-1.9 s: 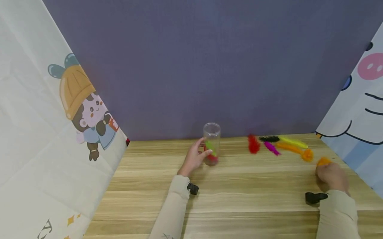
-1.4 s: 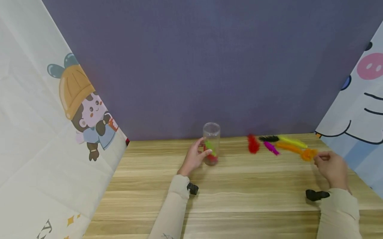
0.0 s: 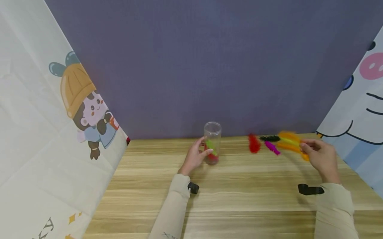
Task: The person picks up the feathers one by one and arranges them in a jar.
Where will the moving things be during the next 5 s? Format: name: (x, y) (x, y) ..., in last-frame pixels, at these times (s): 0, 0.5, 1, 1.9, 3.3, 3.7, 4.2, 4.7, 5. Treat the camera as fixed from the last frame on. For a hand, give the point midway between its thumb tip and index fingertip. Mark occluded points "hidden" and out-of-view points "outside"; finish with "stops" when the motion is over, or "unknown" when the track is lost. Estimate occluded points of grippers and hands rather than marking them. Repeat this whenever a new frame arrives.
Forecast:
long orange feather: (290, 137) (283, 135) (277, 135) (266, 132) (242, 124) (235, 124) (229, 125) (225, 126) (222, 126)
right hand: (305, 143) (299, 142) (293, 141) (280, 138) (257, 131) (249, 130) (242, 130) (237, 130) (234, 129)

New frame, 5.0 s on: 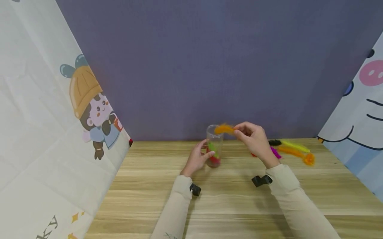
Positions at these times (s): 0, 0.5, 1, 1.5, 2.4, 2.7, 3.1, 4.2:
long orange feather: (224, 129) (222, 130) (221, 131) (221, 133) (216, 150) stops
right hand: (236, 131) (232, 129) (229, 128) (227, 128) (230, 132) (235, 134) (242, 135) (279, 135)

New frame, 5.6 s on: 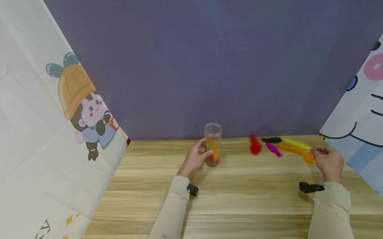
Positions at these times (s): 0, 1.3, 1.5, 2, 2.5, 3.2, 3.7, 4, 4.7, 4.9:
short fluffy orange feather: (309, 157) (310, 155) (310, 155) (312, 157) (310, 156) (307, 143) (302, 137) (296, 134) (282, 129) (275, 129)
right hand: (316, 150) (314, 163) (315, 163) (321, 163) (319, 157) (318, 143) (309, 137) (303, 135) (288, 130) (281, 129)

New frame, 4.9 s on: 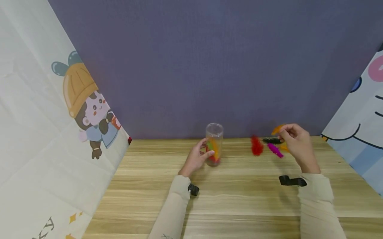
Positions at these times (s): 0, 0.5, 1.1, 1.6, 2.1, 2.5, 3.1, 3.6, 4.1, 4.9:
short fluffy orange feather: (278, 129) (265, 130) (253, 133) (247, 133) (241, 129) (236, 126) (232, 125) (228, 124) (225, 128) (218, 148)
right hand: (283, 130) (273, 131) (262, 132) (256, 132) (251, 128) (246, 125) (241, 124) (237, 125) (233, 127) (230, 128)

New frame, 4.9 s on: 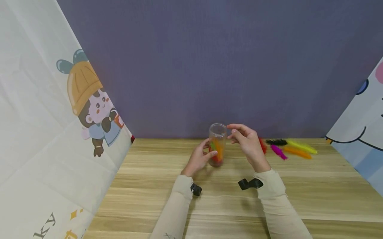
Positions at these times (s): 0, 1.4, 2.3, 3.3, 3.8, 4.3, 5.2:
right hand: (232, 128) (285, 129) (293, 153) (289, 161) (291, 161) (294, 157) (291, 147)

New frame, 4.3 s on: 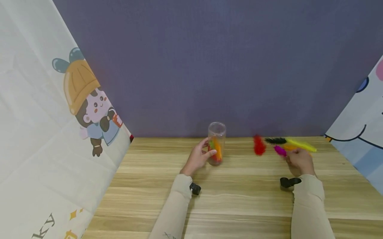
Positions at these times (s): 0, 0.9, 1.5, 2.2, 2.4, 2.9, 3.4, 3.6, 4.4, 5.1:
magenta feather: (280, 151) (279, 145) (272, 136) (263, 129) (259, 128) (254, 126) (246, 126) (242, 126) (227, 129) (223, 127)
right hand: (293, 155) (291, 146) (285, 135) (276, 129) (272, 128) (267, 127) (259, 127) (255, 127) (240, 128) (236, 126)

